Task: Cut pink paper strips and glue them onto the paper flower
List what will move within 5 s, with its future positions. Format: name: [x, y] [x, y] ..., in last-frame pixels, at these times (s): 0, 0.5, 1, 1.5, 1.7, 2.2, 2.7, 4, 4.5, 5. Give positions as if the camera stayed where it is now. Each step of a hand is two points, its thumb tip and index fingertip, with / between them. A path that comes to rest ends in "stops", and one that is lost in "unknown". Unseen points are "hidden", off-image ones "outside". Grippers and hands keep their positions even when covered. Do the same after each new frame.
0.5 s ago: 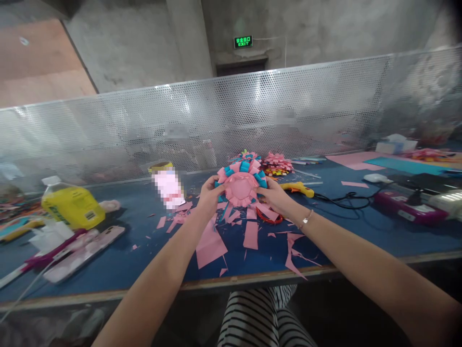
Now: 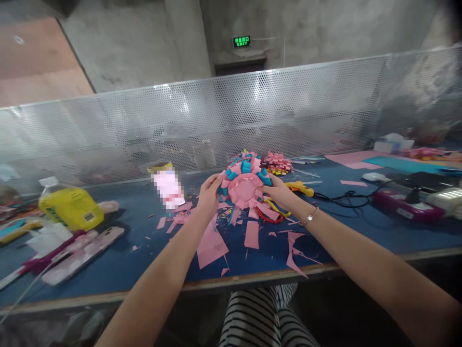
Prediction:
pink and blue paper flower rosette: [245, 187] [246, 183] [244, 179] [250, 178] [250, 178] [251, 178] [250, 178] [251, 182] [253, 179] [246, 186]
left hand: [224, 178]/[224, 178] [223, 179]/[224, 180] [226, 187]/[228, 180] [227, 196]/[236, 189] [228, 196]/[236, 192] [232, 201]/[243, 192] [240, 201]/[245, 192] [238, 199]/[239, 183] [236, 187]/[226, 176] [235, 188]/[227, 182]
right hand: [257, 188]/[259, 182] [258, 186]/[259, 180] [262, 185]/[263, 179] [265, 181]/[268, 182] [266, 180]/[269, 182] [268, 179]/[270, 180] [268, 179]/[270, 180] [268, 182]/[266, 180] [266, 176]/[269, 170] [260, 180]/[264, 177]

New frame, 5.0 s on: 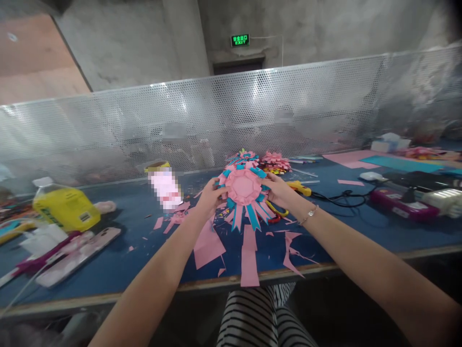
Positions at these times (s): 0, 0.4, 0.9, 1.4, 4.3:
pink and blue paper flower rosette: [243, 186] [256, 170] [258, 165] [240, 198] [244, 202]
yellow hot glue gun: [298, 187] [298, 187] [298, 187] [298, 187] [264, 173]
left hand: [232, 188]/[225, 181] [224, 185]/[220, 182] [230, 198]/[228, 200] [231, 205]/[228, 194] [234, 199]/[235, 200]
right hand: [258, 180]/[262, 177] [270, 169]/[275, 169] [271, 173]/[273, 171] [262, 198]/[256, 191] [270, 182]/[271, 171]

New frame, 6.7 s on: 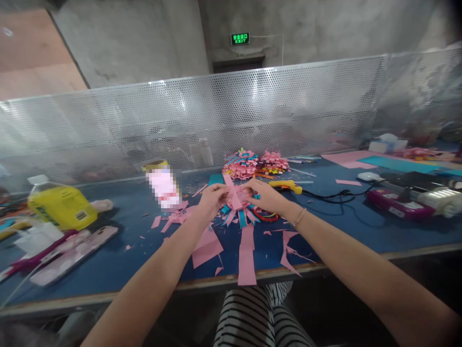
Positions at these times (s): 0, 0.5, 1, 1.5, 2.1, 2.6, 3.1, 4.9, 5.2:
short pink paper strip: [231, 190] [238, 190] [242, 189] [242, 190] [241, 191] [243, 192] [245, 191] [233, 193] [234, 193]
left hand: [233, 189]/[229, 189] [239, 193]/[233, 193] [240, 196]/[237, 195] [239, 193]/[237, 192] [241, 194]/[239, 194] [242, 195]/[241, 194] [246, 194]/[239, 192] [230, 192]/[226, 196] [230, 194]/[226, 197]
right hand: [247, 198]/[242, 192] [244, 195]/[246, 197] [244, 191]/[247, 192] [245, 191]/[246, 192] [242, 194]/[244, 190] [244, 194]/[250, 192] [247, 187]/[252, 188] unknown

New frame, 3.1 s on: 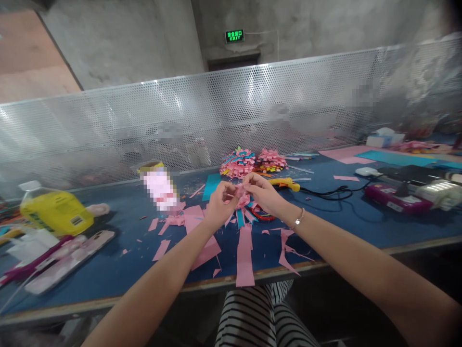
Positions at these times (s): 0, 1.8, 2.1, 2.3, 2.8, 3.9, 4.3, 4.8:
yellow hot glue gun: [284, 182] hidden [278, 176] [270, 166] [257, 174] [285, 179] [293, 184] [293, 184]
short pink paper strip: [241, 191] [230, 193] [231, 193] [231, 192] [231, 191] [229, 187] [234, 184] [253, 175]
left hand: [243, 193]/[235, 192] [227, 192]/[223, 196] [227, 193]/[223, 197] [227, 192]/[224, 196] [228, 192]/[223, 195] [230, 190]/[225, 190] [237, 192]/[231, 192] [232, 192]/[225, 191]

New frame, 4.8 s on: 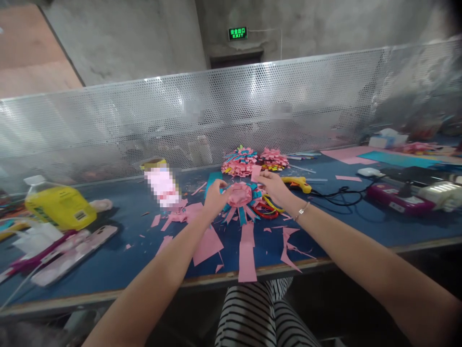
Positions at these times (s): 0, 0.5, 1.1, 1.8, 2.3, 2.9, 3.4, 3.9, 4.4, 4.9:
pink and blue paper flower rosette: [240, 196] [239, 196] [238, 187] [235, 182] [227, 187] [233, 182] [238, 185] [234, 191] [234, 195] [234, 197]
short pink paper strip: [256, 173] [253, 179] [260, 175] [260, 170] [259, 172] [254, 175] [258, 173] [254, 180] [254, 182] [269, 168]
left hand: [234, 189]/[227, 188] [224, 185]/[222, 187] [218, 177]/[219, 174] [217, 177]/[218, 181] [215, 187]/[212, 182] [216, 183]/[208, 169] [217, 187]/[221, 171] [223, 184]/[221, 172] [225, 187]/[224, 179] [224, 192]/[222, 181]
right hand: [253, 179]/[257, 181] [251, 187]/[255, 188] [257, 179]/[260, 179] [258, 173]/[262, 173] [259, 175]/[265, 175] [253, 179]/[257, 179] [255, 178]/[256, 177] [250, 188]/[252, 187] [253, 188]/[252, 185] [265, 172]/[265, 170]

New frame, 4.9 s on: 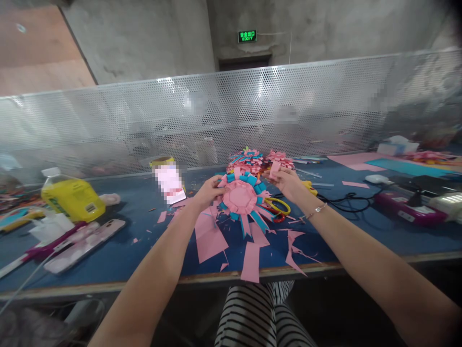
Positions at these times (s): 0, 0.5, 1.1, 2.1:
pink and blue paper flower rosette: [240, 197] [243, 197] [231, 178] [237, 168]
short pink paper strip: [275, 170] [275, 168] [268, 175] [252, 199]
left hand: [230, 191]/[228, 181] [231, 192]/[233, 179] [219, 177]/[215, 176] [228, 176]/[222, 173]
right hand: [271, 174]/[272, 172] [270, 172]/[272, 171] [265, 178]/[268, 177] [246, 191]/[250, 191]

